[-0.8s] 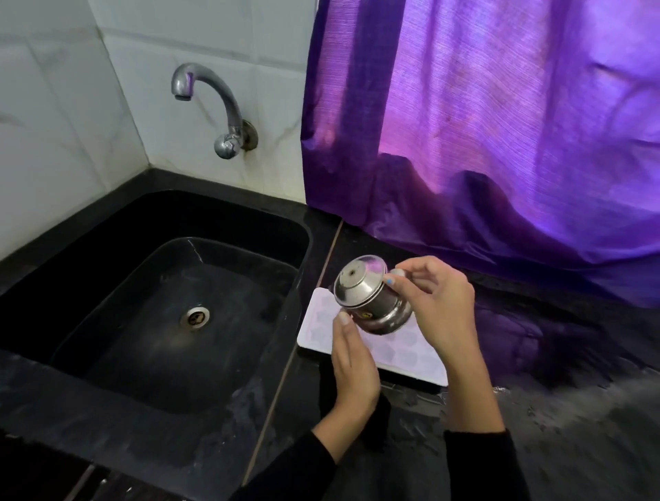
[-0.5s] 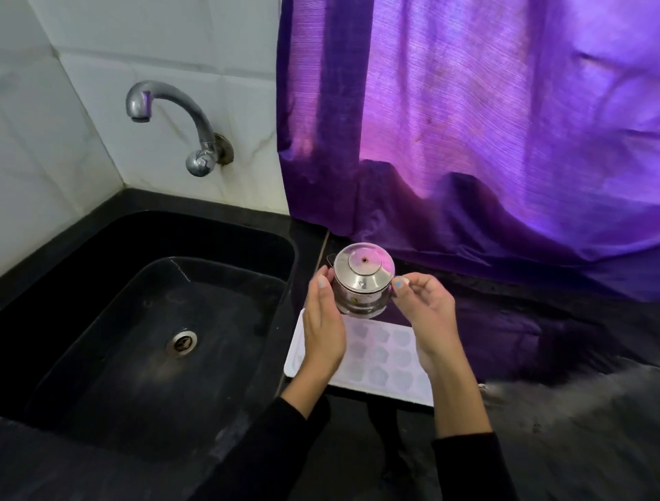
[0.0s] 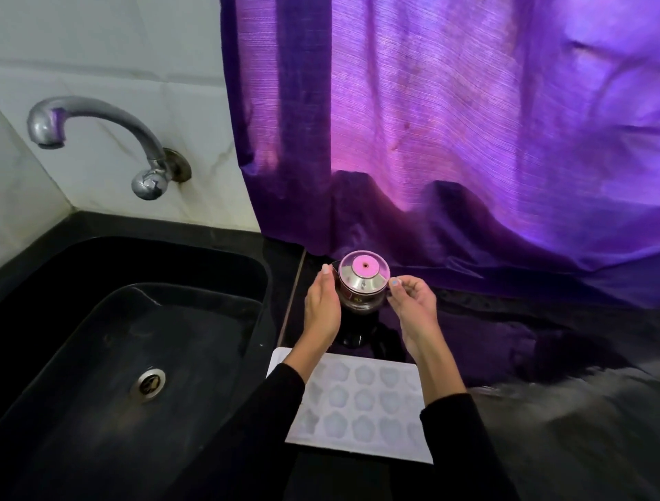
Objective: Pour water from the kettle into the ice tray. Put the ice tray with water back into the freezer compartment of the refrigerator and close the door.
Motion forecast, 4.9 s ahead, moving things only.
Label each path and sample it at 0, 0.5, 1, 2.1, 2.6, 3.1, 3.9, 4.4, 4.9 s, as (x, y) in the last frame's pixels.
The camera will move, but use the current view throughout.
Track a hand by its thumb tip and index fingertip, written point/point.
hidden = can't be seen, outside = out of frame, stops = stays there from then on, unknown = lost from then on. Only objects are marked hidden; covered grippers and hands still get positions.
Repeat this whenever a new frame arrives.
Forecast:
white ice tray: (356, 405) (356, 405) (350, 398) outside hidden hidden hidden hidden hidden
left hand: (330, 261)/(335, 264) (329, 261)/(335, 271) (279, 369)/(276, 379) unknown
right hand: (390, 282)/(393, 280) (396, 276)/(403, 276) (425, 383)/(427, 395) outside unknown

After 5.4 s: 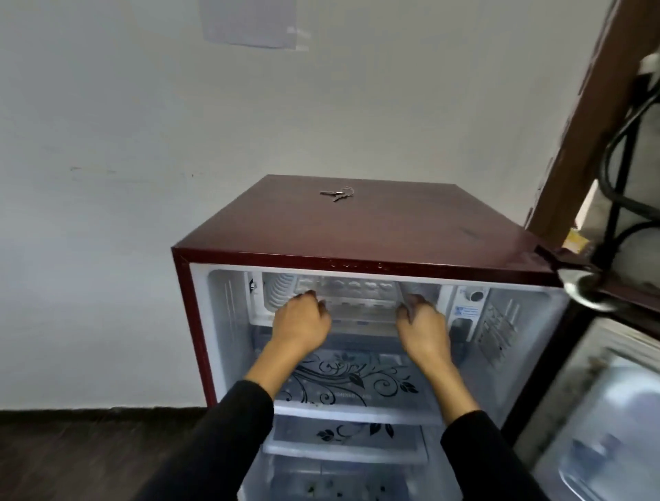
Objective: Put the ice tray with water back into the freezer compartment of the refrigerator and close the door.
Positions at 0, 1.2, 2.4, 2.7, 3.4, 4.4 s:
maroon refrigerator door: (603, 418) outside hidden hidden outside (379, 494)

